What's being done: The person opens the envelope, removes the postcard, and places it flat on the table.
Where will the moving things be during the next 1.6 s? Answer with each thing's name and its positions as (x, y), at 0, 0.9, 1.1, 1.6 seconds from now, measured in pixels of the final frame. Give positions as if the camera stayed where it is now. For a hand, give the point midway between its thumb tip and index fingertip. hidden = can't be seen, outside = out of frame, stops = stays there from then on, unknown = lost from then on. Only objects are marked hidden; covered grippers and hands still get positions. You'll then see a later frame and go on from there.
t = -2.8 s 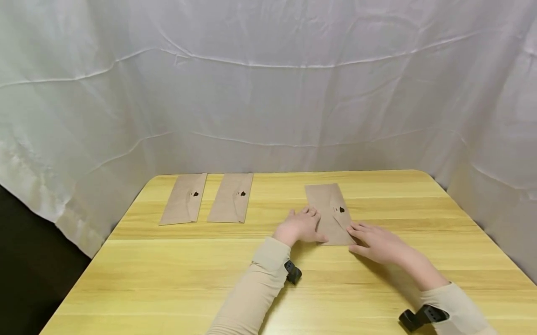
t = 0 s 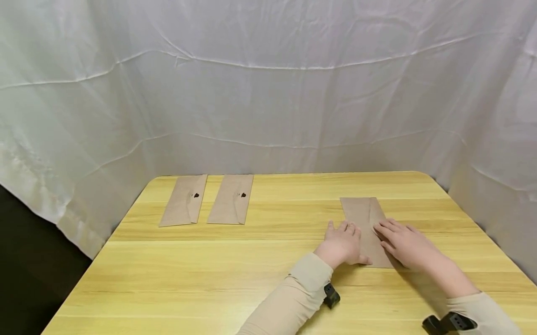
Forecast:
right hand: (377, 234) (388, 224) (392, 222) (404, 222)

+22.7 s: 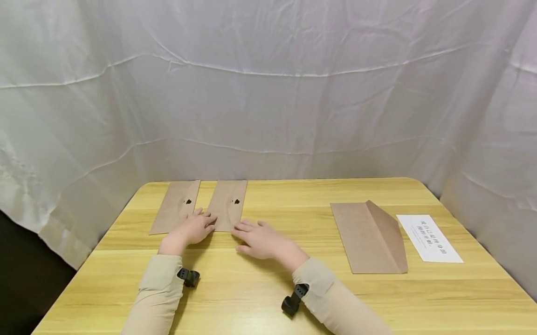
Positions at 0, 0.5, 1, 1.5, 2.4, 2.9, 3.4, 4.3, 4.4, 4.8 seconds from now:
brown paper envelope: (226, 206) (227, 207) (233, 216) (237, 225) (241, 236) stops
left hand: (218, 222) (219, 226) (224, 236) (229, 249) (227, 255) (227, 256) unknown
right hand: (235, 239) (236, 242) (244, 253) (252, 270) (259, 285) (251, 281) (247, 273) unknown

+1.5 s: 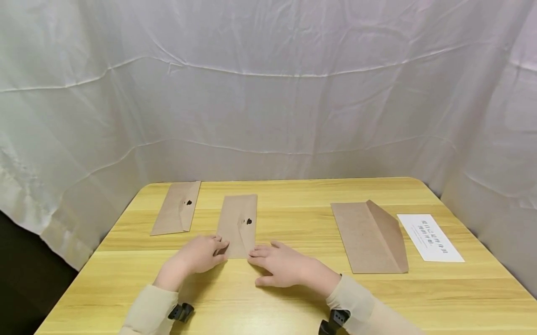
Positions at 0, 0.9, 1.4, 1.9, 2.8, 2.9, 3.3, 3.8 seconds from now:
brown paper envelope: (237, 225) (241, 237) stops
right hand: (252, 270) (260, 285) (252, 282) (247, 273) unknown

